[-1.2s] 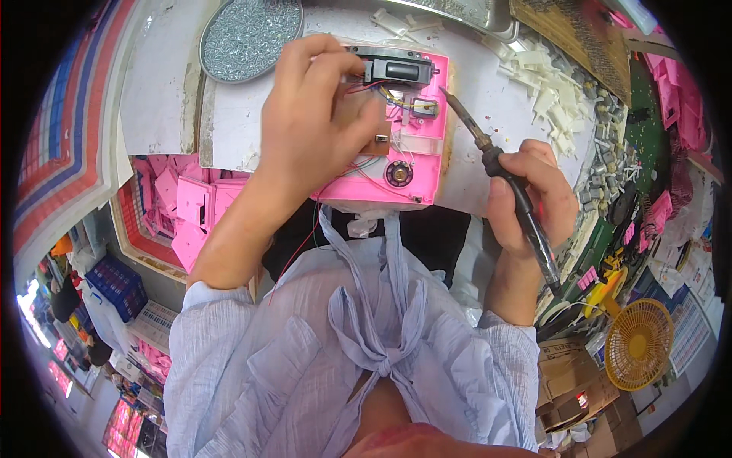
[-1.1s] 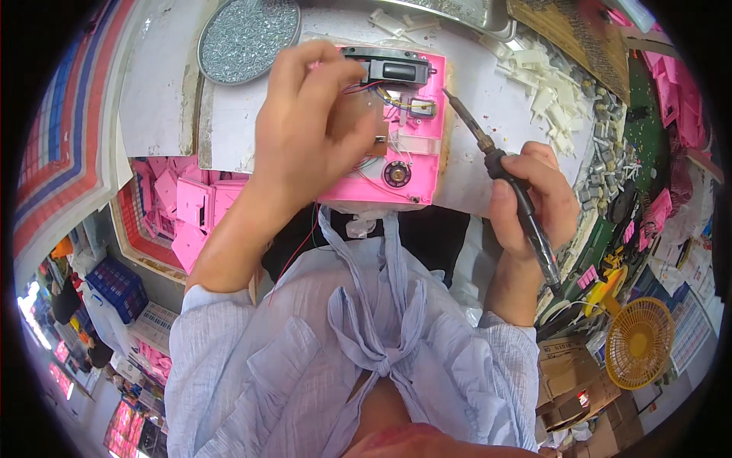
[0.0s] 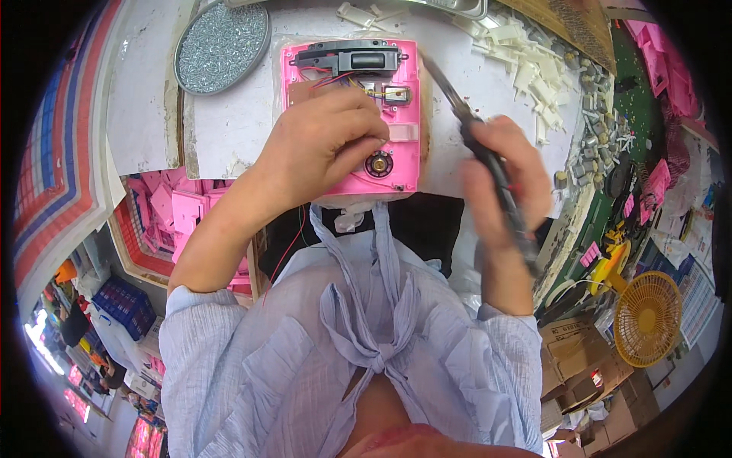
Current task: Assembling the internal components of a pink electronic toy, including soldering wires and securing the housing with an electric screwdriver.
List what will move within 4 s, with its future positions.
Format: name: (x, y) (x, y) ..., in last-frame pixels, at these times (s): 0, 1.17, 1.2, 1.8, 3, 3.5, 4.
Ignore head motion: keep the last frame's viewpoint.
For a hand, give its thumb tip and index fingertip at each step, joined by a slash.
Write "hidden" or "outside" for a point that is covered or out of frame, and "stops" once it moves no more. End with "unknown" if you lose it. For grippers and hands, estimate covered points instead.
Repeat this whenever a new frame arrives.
black soldering iron: (486, 158) (483, 189) (485, 189) (514, 181) (482, 194) (531, 209) (643, 283)
left hand: (373, 146)/(374, 137) (360, 153)/(369, 141) (360, 153)/(370, 141) (364, 142)/(370, 125) (362, 151)/(372, 141) (358, 152)/(365, 141) (351, 144)/(362, 137)
right hand: (457, 157)/(473, 128) (453, 186)/(451, 165) (455, 185)/(453, 164) (506, 184)/(511, 155) (450, 194)/(451, 169) (518, 211)/(526, 181) (646, 274)/(647, 276)

